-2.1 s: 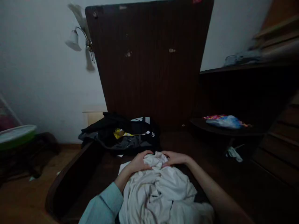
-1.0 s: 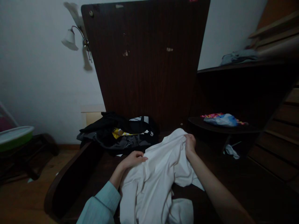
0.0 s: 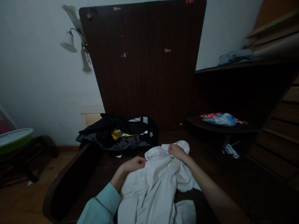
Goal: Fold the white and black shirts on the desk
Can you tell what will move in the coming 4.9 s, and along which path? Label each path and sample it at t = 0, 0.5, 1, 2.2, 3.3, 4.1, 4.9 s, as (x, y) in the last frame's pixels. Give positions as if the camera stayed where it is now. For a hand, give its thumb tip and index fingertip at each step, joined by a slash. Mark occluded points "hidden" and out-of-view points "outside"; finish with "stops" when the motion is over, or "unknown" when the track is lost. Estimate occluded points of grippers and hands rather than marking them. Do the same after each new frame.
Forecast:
white T-shirt: (158, 184) (160, 180) (153, 179) (151, 182) (153, 184) (159, 187) (159, 187)
left hand: (148, 167)/(145, 170) (149, 176)/(149, 169) (124, 146)/(123, 148) (119, 155)/(117, 158) unknown
right hand: (170, 151)/(169, 151) (176, 138)/(175, 137) (174, 144)/(178, 140) (183, 149)/(183, 150) (206, 187)/(202, 188) (176, 159)/(171, 153) (174, 166)/(175, 157)

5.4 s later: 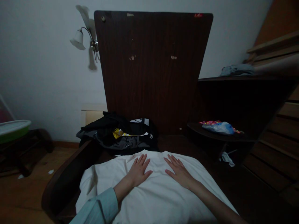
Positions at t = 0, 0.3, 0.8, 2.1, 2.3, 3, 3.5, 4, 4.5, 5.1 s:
white T-shirt: (156, 190) (157, 190) (161, 186) (166, 188) (166, 189) (165, 190) (171, 192) stops
left hand: (151, 172)/(150, 161) (147, 165)/(146, 165) (127, 167)/(127, 161) (107, 156)/(105, 159) (105, 155)/(106, 157) (106, 157)/(102, 160) (131, 159)/(135, 149) (131, 157)/(132, 158) (134, 155)/(130, 157) (138, 157)/(130, 156)
right hand: (165, 171)/(165, 159) (167, 169)/(168, 159) (182, 164)/(184, 155) (152, 177)/(149, 165) (153, 176)/(149, 165) (153, 176)/(149, 166) (153, 176)/(149, 166) (160, 160)/(161, 169) (157, 168)/(162, 173) (158, 168)/(165, 173)

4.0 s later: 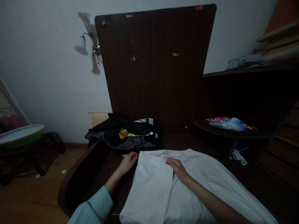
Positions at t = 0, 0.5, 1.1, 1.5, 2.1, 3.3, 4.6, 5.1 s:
left hand: (138, 157)/(139, 158) (140, 155)/(136, 157) (144, 157)/(137, 156) (144, 158)/(139, 156) (141, 152)/(141, 155) (141, 152)/(136, 154) stops
right hand: (167, 160)/(168, 169) (164, 168)/(169, 172) (165, 168)/(172, 173) (166, 167)/(170, 172) (169, 162)/(171, 164) (169, 163)/(174, 166) (172, 167)/(172, 170) (173, 161)/(171, 164)

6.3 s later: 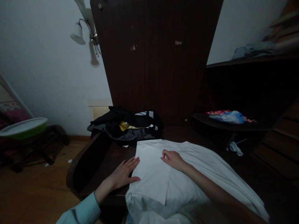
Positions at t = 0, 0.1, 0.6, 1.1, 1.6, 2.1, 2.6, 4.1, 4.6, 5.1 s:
white T-shirt: (180, 182) (181, 181) (180, 180) (178, 178) (176, 177) (170, 170) (166, 170) (171, 173) stops
left hand: (139, 181)/(142, 161) (139, 179)/(141, 162) (132, 192)/(137, 185) (138, 154)/(137, 146) (144, 144)/(143, 144) (133, 133)/(133, 132) (135, 134)/(137, 133) (148, 154)/(151, 151) stops
right hand: (162, 158)/(163, 159) (163, 159)/(164, 158) (163, 159)/(164, 159) (166, 157)/(165, 157) (193, 146)/(194, 146) (185, 131)/(186, 131) (172, 136)/(171, 131) (199, 147)/(196, 147) (190, 154)/(184, 151) (211, 136)/(210, 136)

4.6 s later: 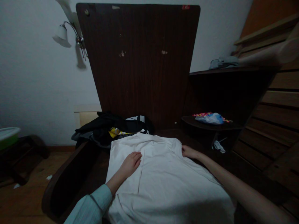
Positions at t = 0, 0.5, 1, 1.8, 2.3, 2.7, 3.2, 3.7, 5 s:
left hand: (140, 161)/(143, 157) (139, 160)/(143, 157) (139, 160)/(143, 157) (146, 156)/(149, 154) (146, 157)/(149, 155) (146, 157)/(149, 156) (146, 156)/(149, 156) (146, 157)/(149, 155) (150, 155)/(150, 154)
right hand: (180, 156)/(175, 153) (198, 137)/(197, 137) (184, 144)/(182, 143) (157, 145)/(159, 140) (180, 147)/(180, 142) (199, 151)/(199, 153) (198, 148)/(199, 154) (187, 143)/(186, 144) (189, 146)/(186, 146)

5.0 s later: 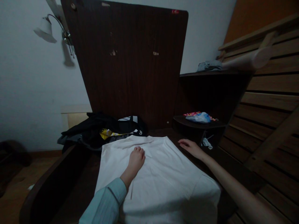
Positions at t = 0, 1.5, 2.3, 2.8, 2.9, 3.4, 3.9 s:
right hand: (180, 144)/(178, 144) (168, 137)/(167, 139) (171, 152)/(169, 147) (167, 143)/(168, 142) (167, 142)/(168, 141) (166, 143)/(165, 140) (161, 143)/(166, 139)

